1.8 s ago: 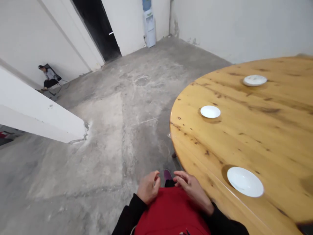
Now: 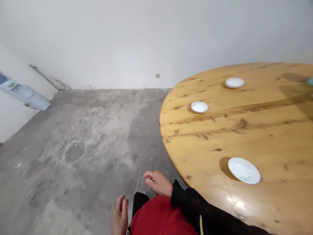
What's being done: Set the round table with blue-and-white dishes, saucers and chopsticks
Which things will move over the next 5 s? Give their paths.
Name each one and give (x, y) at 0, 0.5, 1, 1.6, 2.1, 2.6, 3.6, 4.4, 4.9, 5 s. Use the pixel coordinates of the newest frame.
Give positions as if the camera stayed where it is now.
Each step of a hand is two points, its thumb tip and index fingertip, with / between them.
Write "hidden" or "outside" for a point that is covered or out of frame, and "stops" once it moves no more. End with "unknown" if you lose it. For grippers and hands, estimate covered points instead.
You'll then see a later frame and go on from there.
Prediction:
small white saucer: (234, 82) (234, 82) (234, 82) (234, 82) (234, 82) (235, 79) (199, 105) (179, 110) (158, 140) (159, 145)
left hand: (125, 199)/(125, 197) (125, 138)/(128, 139) (142, 115)/(145, 117) (166, 91)/(166, 95) (212, 75)/(209, 77) (230, 72)/(227, 75) (205, 93)/(205, 96) (186, 101)/(182, 102) (162, 132)/(160, 134) (162, 136)/(160, 137)
right hand: (147, 180)/(142, 180) (140, 139)/(138, 139) (147, 121)/(146, 123) (166, 102)/(165, 105) (177, 100)/(174, 106) (178, 94)/(175, 101) (200, 103)/(204, 109) (179, 111)/(181, 111) unknown

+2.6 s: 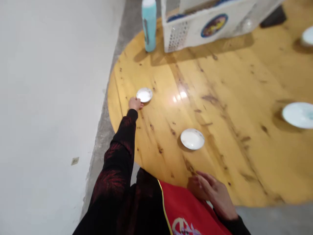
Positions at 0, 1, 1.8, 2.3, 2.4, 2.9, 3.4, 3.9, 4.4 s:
small white saucer: (144, 95) (187, 134) (206, 165) outside outside outside outside (282, 112) (276, 112)
left hand: (140, 99)/(141, 101) (182, 130)/(180, 128) (206, 162)/(205, 165) outside outside outside outside (304, 114)/(289, 110) (299, 112)/(279, 108)
right hand: (197, 175)/(194, 174) (199, 138)/(201, 132) (223, 172)/(219, 167) unknown

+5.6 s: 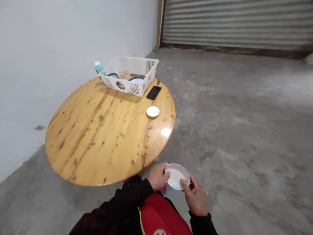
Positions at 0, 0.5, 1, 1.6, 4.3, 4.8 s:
small white saucer: (177, 177) (192, 163) (178, 124) (159, 112) (164, 106) (170, 99)
left hand: (168, 174)/(171, 173) (185, 162)/(185, 161) (172, 123)/(173, 127) (154, 113)/(154, 114) unknown
right hand: (183, 179)/(183, 177) (198, 163)/(196, 164) (182, 123)/(181, 125) (162, 110)/(160, 111) (167, 106)/(164, 106) (171, 99)/(167, 103)

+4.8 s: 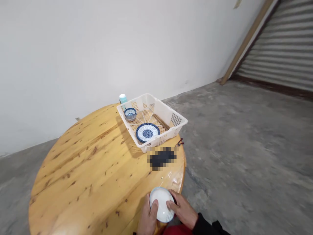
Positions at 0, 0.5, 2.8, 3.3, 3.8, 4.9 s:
small white saucer: (162, 204) (184, 177) (148, 114) stops
left hand: (158, 196)/(158, 194) (179, 166)/(176, 168) (150, 112)/(148, 112) (149, 111)/(148, 112) (138, 106)/(140, 107) (144, 139)/(145, 137)
right hand: (167, 203)/(162, 198) (190, 165)/(184, 166) (148, 112)/(148, 112) (146, 112)/(147, 112) unknown

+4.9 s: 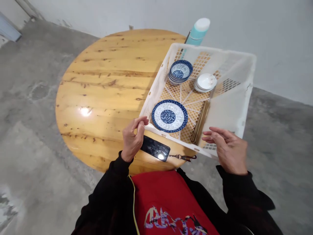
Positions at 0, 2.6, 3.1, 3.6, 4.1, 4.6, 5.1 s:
blue-and-white patterned plate: (169, 116) (177, 113) (183, 128) (136, 191) (81, 213) (70, 183) (78, 145)
right hand: (211, 132)/(209, 130) (186, 115)/(190, 115) (210, 124)/(208, 126) unknown

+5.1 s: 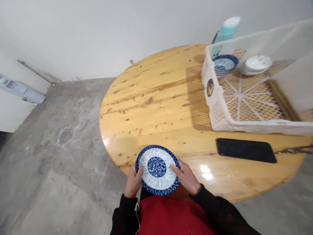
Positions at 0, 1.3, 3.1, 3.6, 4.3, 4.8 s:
blue-and-white patterned plate: (157, 168) (147, 104) (149, 100) (148, 99) (148, 102) (158, 147)
left hand: (142, 166)/(142, 159) (139, 100)/(140, 100) (141, 94)/(142, 96) (139, 93)/(140, 93) (136, 96)/(139, 93) (147, 136)/(151, 134)

